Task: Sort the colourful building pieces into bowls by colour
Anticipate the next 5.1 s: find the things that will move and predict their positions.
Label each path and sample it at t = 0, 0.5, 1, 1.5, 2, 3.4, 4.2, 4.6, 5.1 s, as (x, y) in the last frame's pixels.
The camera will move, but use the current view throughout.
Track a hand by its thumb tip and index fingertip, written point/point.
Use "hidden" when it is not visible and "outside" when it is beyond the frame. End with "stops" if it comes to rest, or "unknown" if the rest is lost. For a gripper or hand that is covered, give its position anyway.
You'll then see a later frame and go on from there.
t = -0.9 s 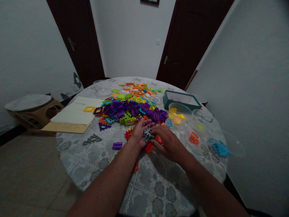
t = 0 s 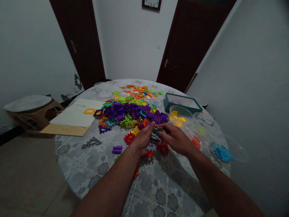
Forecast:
small grey building piece: (158, 130) (165, 102) (156, 101) (156, 101) (156, 101) hidden hidden hidden hidden
bunch of grey square pieces: (154, 137) (151, 141) (151, 141) (151, 138) (155, 139) (145, 136) (156, 102) stops
left hand: (155, 122)/(160, 127) (147, 120)/(152, 125) (142, 119)/(150, 124) (141, 119)/(151, 123) (145, 120)/(154, 125) (133, 119)/(143, 121) (134, 119)/(143, 120) (135, 118)/(144, 120) (137, 118)/(146, 121)
right hand: (160, 133)/(156, 128) (164, 106)/(162, 102) (163, 94)/(164, 90) (160, 114)/(156, 113) (160, 131)/(157, 130) (147, 142)/(144, 142) (161, 93)/(162, 90) (155, 116)/(151, 118) (165, 97)/(162, 97)

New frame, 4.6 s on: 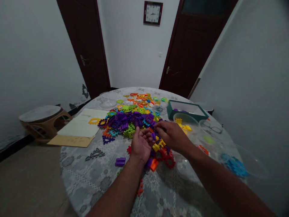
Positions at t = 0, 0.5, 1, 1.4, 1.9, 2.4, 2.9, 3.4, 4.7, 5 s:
orange double-tube piece: (154, 165) (154, 165) (154, 165) (154, 165) (153, 164) (153, 156) hidden hidden hidden hidden
handful of purple and green pieces: hidden hidden (150, 157) (150, 157) (147, 155) (146, 148) (148, 140) (154, 138) (148, 143) (147, 144)
left hand: (138, 128)/(147, 131) (140, 128)/(149, 132) (135, 124)/(143, 127) (147, 183)/(136, 150) (143, 175)/(137, 146) (147, 154)/(140, 137) (148, 144)/(145, 138) (155, 137)/(152, 137) (149, 134)/(150, 131) (148, 133)/(150, 133)
right hand: (158, 127)/(154, 128) (168, 106)/(165, 106) (167, 162)/(161, 157) (161, 163)/(160, 151) (158, 161)/(160, 148) (152, 155)/(151, 145) (153, 142)/(151, 136) (161, 138)/(154, 138) (154, 142)/(150, 139) (153, 143)/(149, 140)

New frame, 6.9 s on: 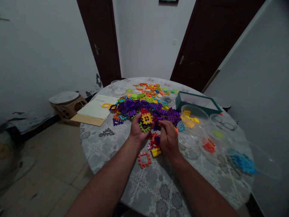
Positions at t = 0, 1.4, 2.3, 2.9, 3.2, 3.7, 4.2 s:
handful of purple and green pieces: (144, 125) (153, 129) (154, 134) (155, 132) (154, 131) (155, 132) (155, 134)
yellow square grid piece: (147, 118) (189, 110) (188, 113) stops
red gear piece: (144, 112) (155, 118) (160, 122) (170, 117) (197, 117) (223, 138) (211, 140)
left hand: (142, 113)/(145, 113) (153, 117)/(156, 117) (158, 120)/(162, 120) (156, 118)/(161, 119) (154, 118)/(161, 120) (157, 119)/(159, 123) (160, 121)/(161, 126)
right hand: (164, 127)/(158, 122) (195, 112)/(191, 113) (166, 124)/(162, 117) (175, 120)/(172, 118) (205, 124)/(200, 115) (237, 147)/(226, 137) (215, 134)/(207, 127)

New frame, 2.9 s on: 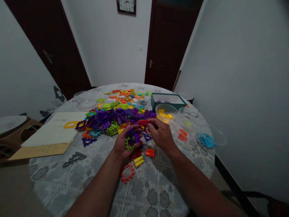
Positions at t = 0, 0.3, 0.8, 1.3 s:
red gear piece: (144, 122) (166, 116) (190, 128) (181, 133)
left hand: (131, 126)/(137, 126) (130, 126)/(137, 126) (133, 127)/(135, 131) (136, 128)/(138, 133)
right hand: (149, 124)/(146, 122) (173, 120)/(168, 114) (200, 132)/(191, 126) (182, 127)/(176, 123)

